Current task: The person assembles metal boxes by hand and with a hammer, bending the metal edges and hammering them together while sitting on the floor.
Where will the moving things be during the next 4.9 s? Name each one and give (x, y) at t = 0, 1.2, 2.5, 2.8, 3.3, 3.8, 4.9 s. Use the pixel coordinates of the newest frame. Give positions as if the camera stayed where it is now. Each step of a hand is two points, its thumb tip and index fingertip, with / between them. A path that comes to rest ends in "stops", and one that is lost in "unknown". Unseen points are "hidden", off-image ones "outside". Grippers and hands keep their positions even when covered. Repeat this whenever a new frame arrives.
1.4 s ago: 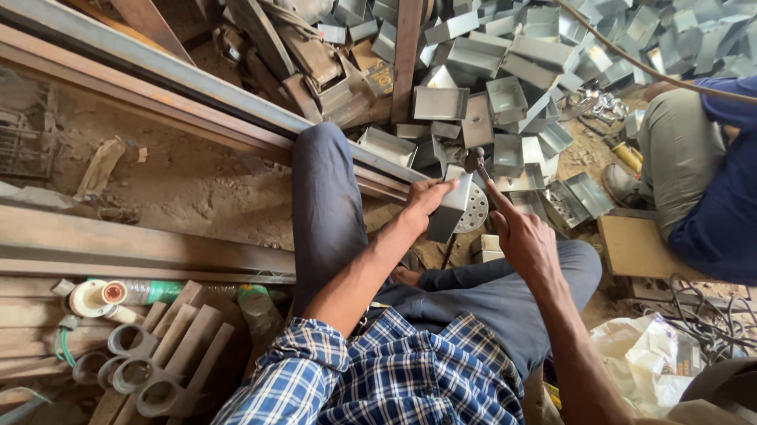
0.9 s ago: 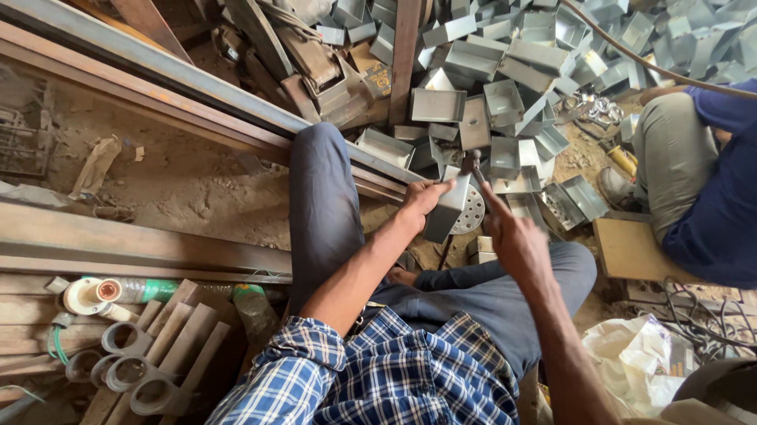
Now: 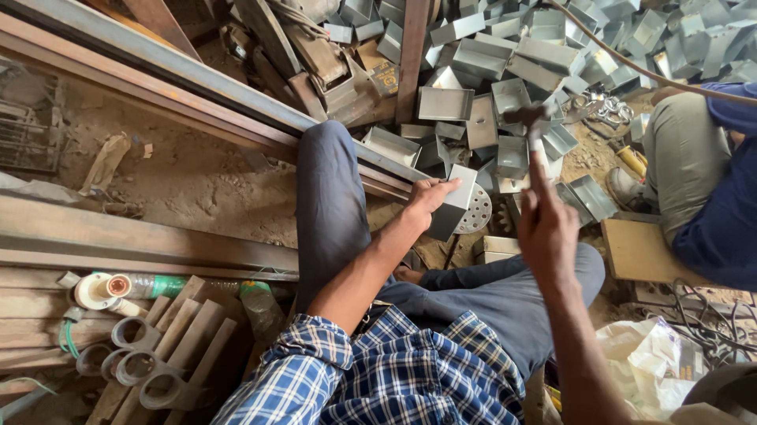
small ball-peen hammer: (536, 151) (505, 193) (484, 205) (475, 200) (477, 198) (478, 198) (486, 202)
rectangular sheet-metal box: (453, 202) (453, 185) (446, 179) (443, 173) (441, 174) (441, 173) (459, 175)
left hand: (459, 182)/(454, 189) (449, 181)/(452, 167) (442, 199)/(439, 191) (446, 194)/(442, 186) (443, 194)/(441, 186) (443, 192)/(441, 184) (457, 202)/(445, 181)
right hand: (529, 192)/(542, 159) (498, 221)/(504, 188) (482, 234)/(491, 202) (477, 237)/(484, 204) (476, 238)/(484, 205) (479, 238)/(486, 207) (483, 231)/(489, 202)

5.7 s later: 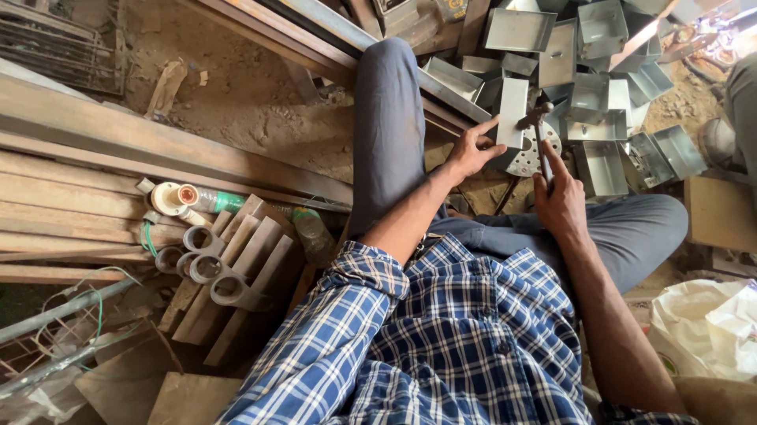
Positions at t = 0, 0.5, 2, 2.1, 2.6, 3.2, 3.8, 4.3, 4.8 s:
small ball-peen hammer: (541, 138) (523, 145) (527, 142) stops
right hand: (537, 177)/(548, 140) (526, 182)/(531, 145) (527, 179)/(533, 142) stops

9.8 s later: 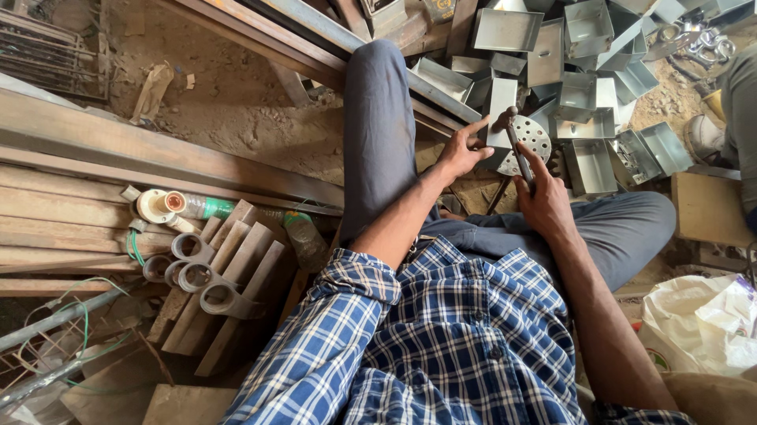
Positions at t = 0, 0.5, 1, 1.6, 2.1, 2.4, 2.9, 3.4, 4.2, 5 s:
small ball-peen hammer: (515, 142) (515, 143) (515, 142) (515, 143) (514, 142) (515, 143) (544, 131) (558, 130) (540, 68) (588, 128)
rectangular sheet-metal box: (502, 118) (503, 119) (502, 119) (502, 119) (500, 119) (501, 119) (497, 116) (493, 138) (488, 131) (527, 133)
left hand: (491, 153)/(487, 116) (491, 154)/(488, 116) (491, 153)/(489, 115) (491, 153)/(488, 115) (490, 158)/(488, 114) (487, 155)/(478, 115) (496, 129)/(492, 132) (499, 122)/(501, 113) (489, 113)/(487, 118) (520, 140)/(532, 131)
right hand: (515, 180)/(522, 142) (516, 179)/(522, 142) (517, 179)/(524, 142) (516, 179)/(521, 141) (515, 178)/(522, 140) (517, 179)/(522, 141) (534, 169)/(545, 135) (545, 166)/(567, 130) (539, 113)/(546, 70) (562, 128)/(566, 144)

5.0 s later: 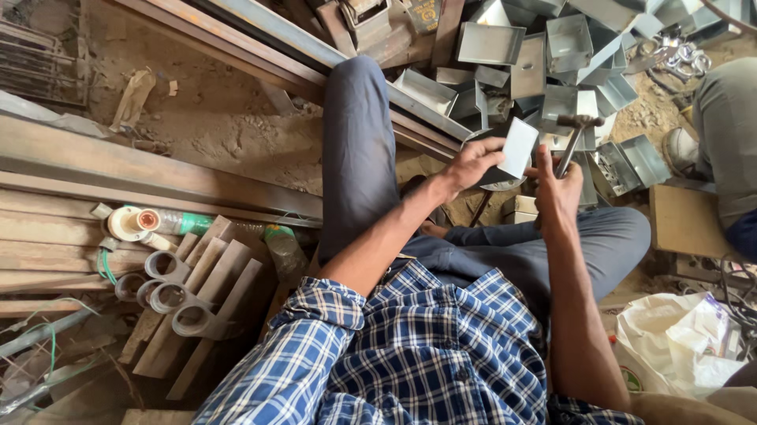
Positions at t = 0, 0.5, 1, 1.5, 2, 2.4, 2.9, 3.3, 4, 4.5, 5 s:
small ball-peen hammer: (569, 149) (576, 171) (551, 174) (573, 154) (512, 164) (515, 155) (515, 167) (517, 164) (524, 156) (526, 156) (528, 151)
rectangular sheet-metal box: (510, 151) (499, 170) (504, 144) (495, 99) (495, 121) (499, 120) (501, 130) (500, 125) (506, 125) stops
left hand: (503, 158)/(515, 149) (439, 145)/(427, 134) (471, 169)/(469, 133) (509, 135)/(482, 46) (488, 148)/(511, 80) (489, 145)/(517, 91) (489, 144)/(519, 95) (491, 144)/(515, 92) (499, 141)/(514, 91) (500, 147)/(516, 99) (497, 141)/(511, 95)
right hand: (543, 149)/(548, 163) (539, 175)/(558, 175) (551, 174)/(538, 184) (563, 164)/(551, 170) (518, 186)/(526, 186) (519, 181)/(532, 178) (517, 186)/(529, 188) (515, 186)/(526, 184) (526, 183)/(534, 180) stops

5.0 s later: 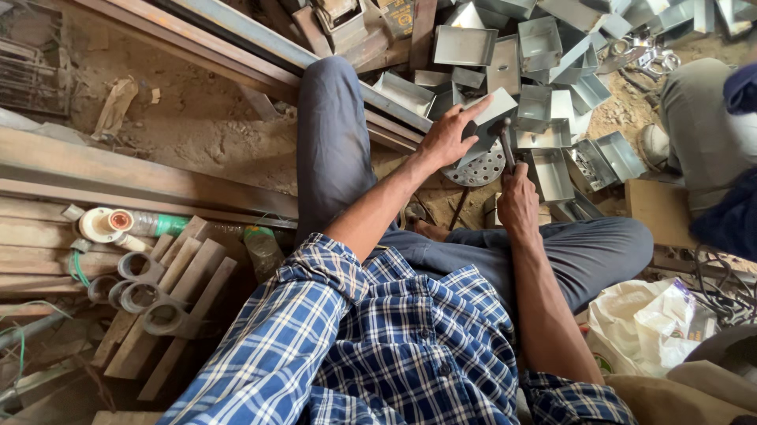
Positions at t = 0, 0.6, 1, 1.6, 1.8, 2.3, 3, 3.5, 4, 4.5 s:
small ball-peen hammer: (507, 150) (497, 160) (487, 157) (485, 163) (482, 163) (485, 155) (484, 162) (494, 155) (497, 151) (496, 158)
right hand: (508, 182)/(513, 179) (492, 189)/(498, 185) (492, 185)/(499, 184) (494, 189)/(501, 183) (490, 185)/(497, 180) (493, 179)/(500, 180) (487, 186)/(498, 183) (498, 179)/(507, 178) (498, 176)/(505, 176) (497, 184)/(506, 182)

